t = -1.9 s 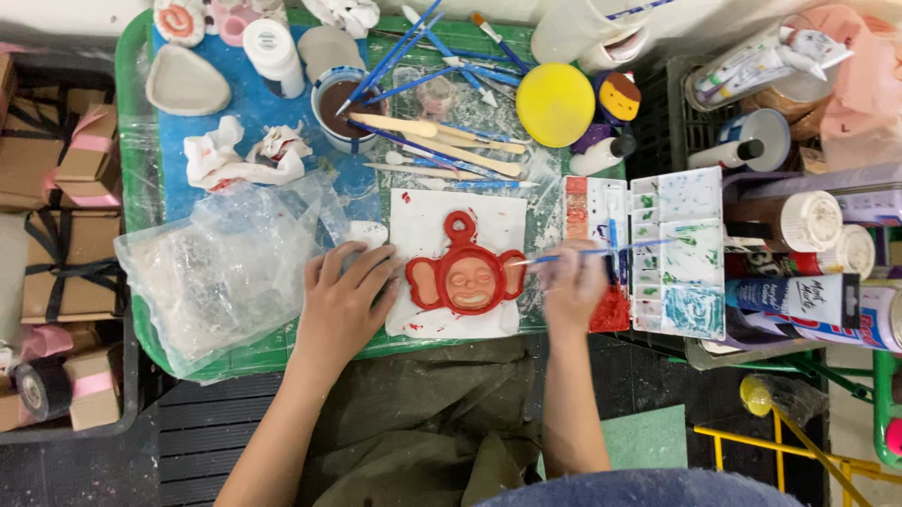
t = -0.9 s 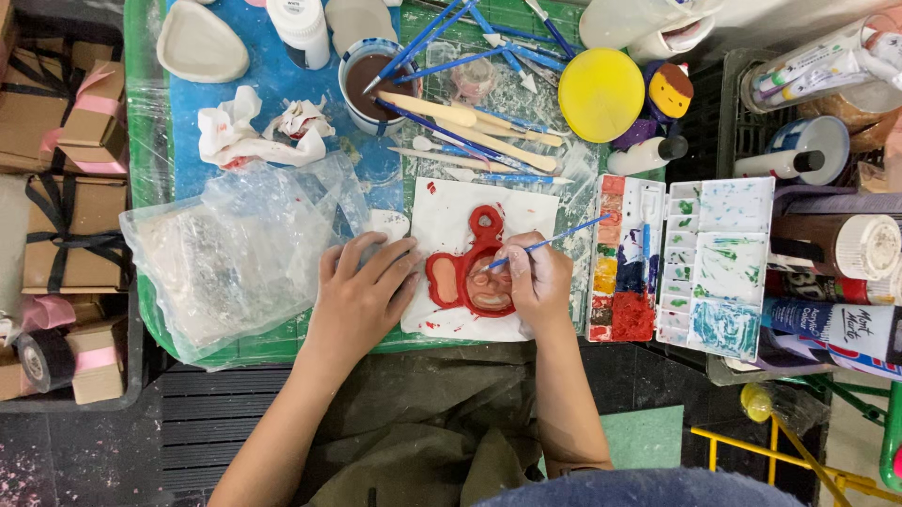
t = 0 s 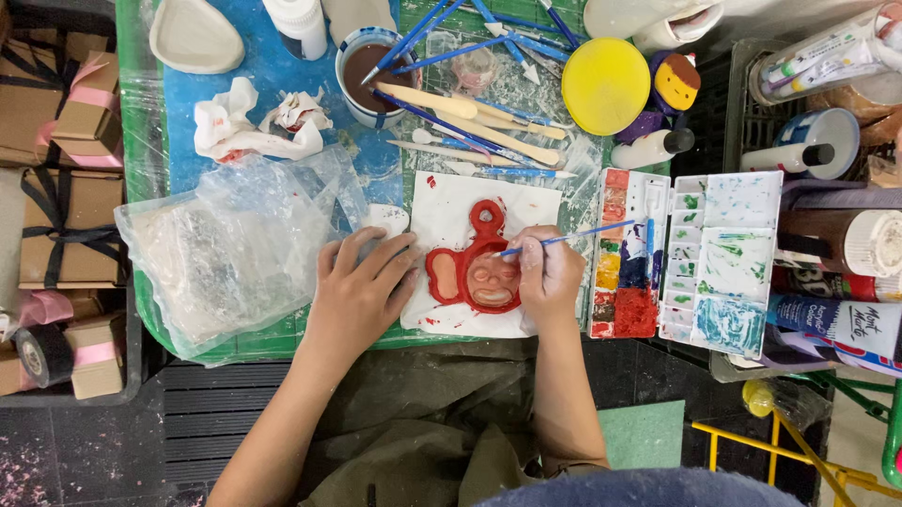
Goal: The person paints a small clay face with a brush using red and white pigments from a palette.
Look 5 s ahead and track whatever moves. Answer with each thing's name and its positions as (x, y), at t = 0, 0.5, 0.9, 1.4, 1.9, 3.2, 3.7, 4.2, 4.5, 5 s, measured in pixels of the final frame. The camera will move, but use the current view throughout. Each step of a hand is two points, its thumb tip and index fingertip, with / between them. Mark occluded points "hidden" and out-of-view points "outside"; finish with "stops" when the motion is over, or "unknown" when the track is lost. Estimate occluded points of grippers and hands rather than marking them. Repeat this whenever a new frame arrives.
thin blue paintbrush: (564, 238) (548, 238) (565, 237) (540, 239) (531, 238) (562, 232) (561, 235) (686, 304) (688, 290) (684, 290)
right hand: (528, 240)/(518, 244) (516, 240)/(505, 246) (533, 237)/(522, 241) (514, 243)/(502, 252) (503, 243)/(495, 256) (531, 232)/(519, 240) (528, 237)/(516, 242) (682, 295)/(671, 287) (666, 267)/(659, 259) (653, 268)/(647, 261)

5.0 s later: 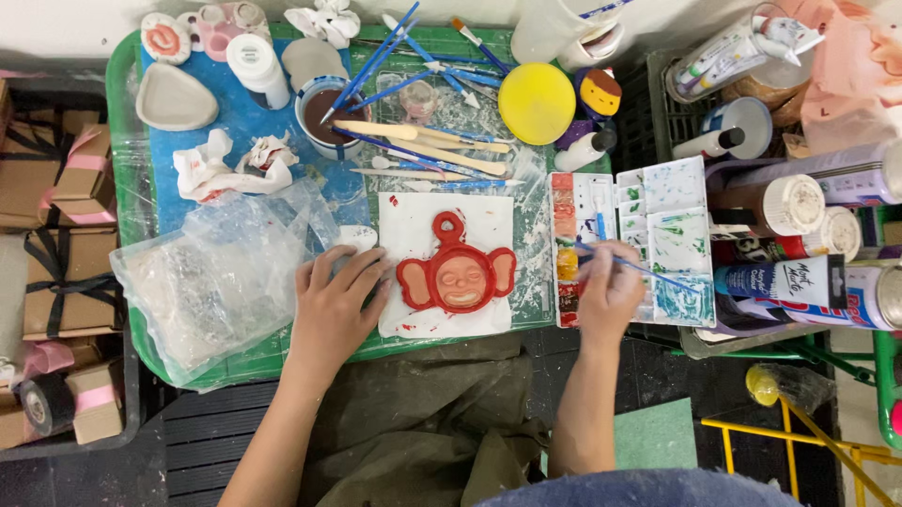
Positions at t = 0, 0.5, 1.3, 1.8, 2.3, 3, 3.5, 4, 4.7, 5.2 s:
thin blue paintbrush: (634, 266) (526, 248) (521, 249) (527, 248) (537, 258) (519, 271) (523, 268) (528, 260) (514, 231) (509, 242)
right hand: (604, 250)/(599, 245) (495, 250)/(495, 252) (488, 250)/(489, 253) (492, 249)/(492, 251) (511, 252)/(509, 254) (491, 262)/(488, 260) (496, 260)/(489, 260) (496, 257)/(489, 263) (488, 234)/(489, 241) (477, 246)/(476, 250)

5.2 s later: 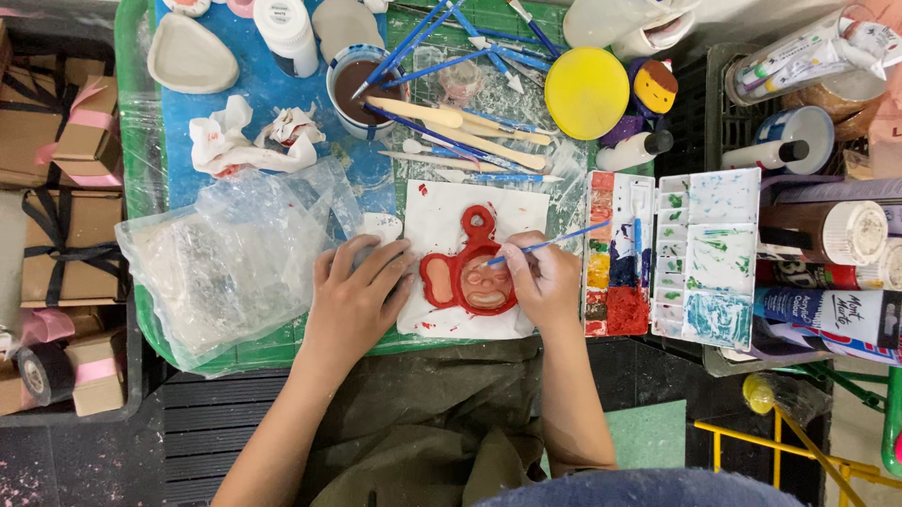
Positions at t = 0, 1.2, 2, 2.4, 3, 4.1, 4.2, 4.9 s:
thin blue paintbrush: (544, 244) (557, 286) (545, 284) (541, 282) (521, 269) (517, 263) stops
right hand: (509, 246)/(507, 249) (522, 264)/(522, 262) (508, 264)/(509, 265) (503, 269)/(502, 272) (491, 272)/(491, 272) (487, 262)/(485, 265) stops

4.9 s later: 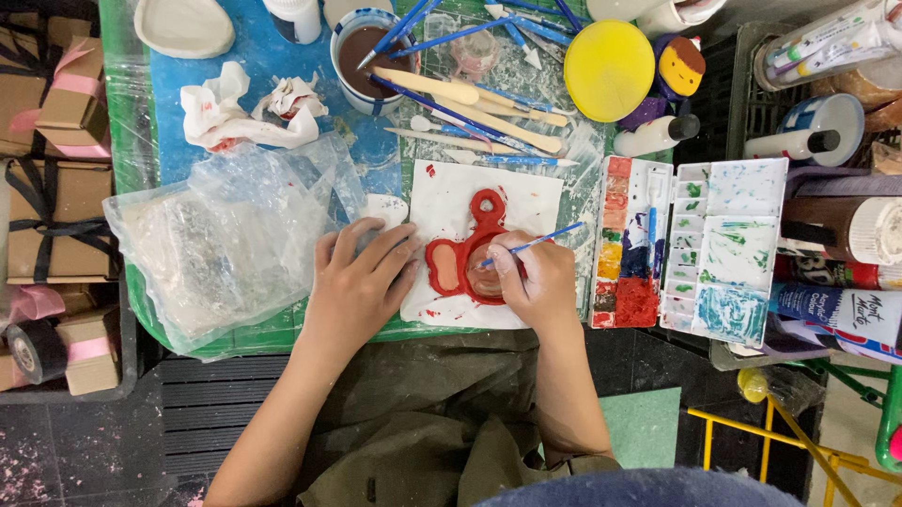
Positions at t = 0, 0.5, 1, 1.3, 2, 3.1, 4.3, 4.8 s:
thin blue paintbrush: (530, 244) (535, 237) (562, 238) (533, 243) (555, 228) (609, 307) (555, 237) (513, 205)
left hand: (412, 263)/(411, 243) (413, 263)/(412, 242) (412, 262)/(410, 243) (413, 263)/(411, 243) (414, 263)/(411, 244) (415, 277)/(417, 263) (397, 225)/(398, 210) (400, 233)/(404, 216)
right hand: (497, 246)/(496, 248) (500, 237)/(499, 239) (524, 237)/(519, 241) (500, 245)/(498, 250) (517, 223)/(518, 228) (584, 279)/(579, 264) (533, 237)/(526, 237) (485, 213)/(483, 219)

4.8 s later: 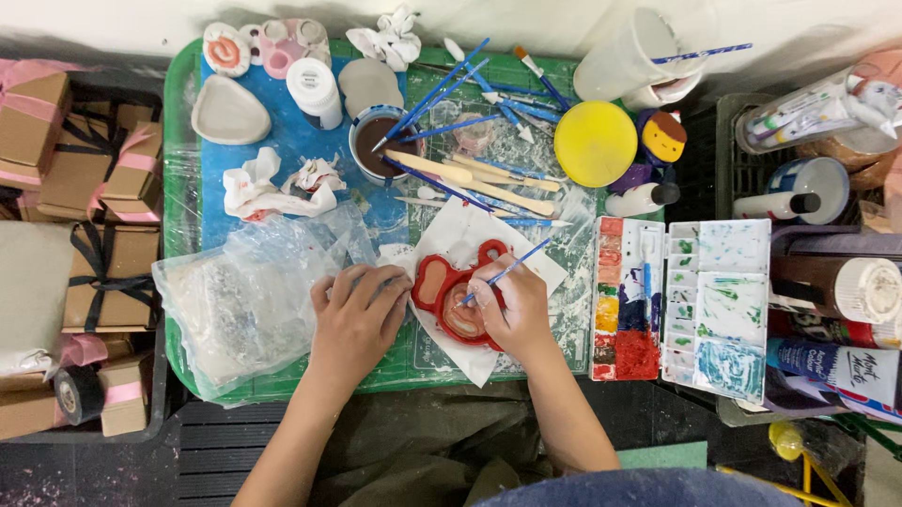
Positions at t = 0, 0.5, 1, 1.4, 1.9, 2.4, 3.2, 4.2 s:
thin blue paintbrush: (505, 272) (502, 275) (501, 275) (503, 274) (520, 272) (504, 275) (539, 272) (529, 278)
right hand: (479, 280)/(478, 285) (473, 284)/(474, 286) (470, 283)/(473, 286) (469, 282)/(473, 283) (484, 276)/(482, 281) (471, 283)/(474, 284) (502, 266)/(500, 273) (494, 272)/(495, 275)

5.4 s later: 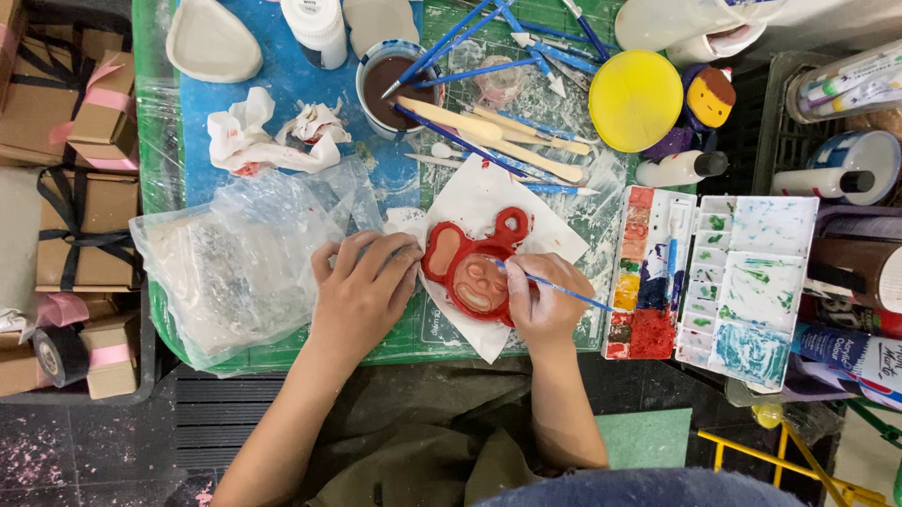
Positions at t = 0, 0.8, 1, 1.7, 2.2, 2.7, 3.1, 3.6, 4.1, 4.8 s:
thin blue paintbrush: (552, 286) (560, 277) (565, 278) (568, 281) (533, 291) (523, 300) (519, 301) (541, 286) (531, 275) (545, 264)
right hand: (511, 258)/(515, 263) (519, 256)/(521, 259) (523, 251)/(524, 256) (527, 259)/(525, 262) (495, 267)/(498, 267) (481, 277)/(484, 281) (481, 282)/(484, 288) (499, 271)/(498, 275) (495, 264)/(496, 269) (501, 253)/(499, 256)

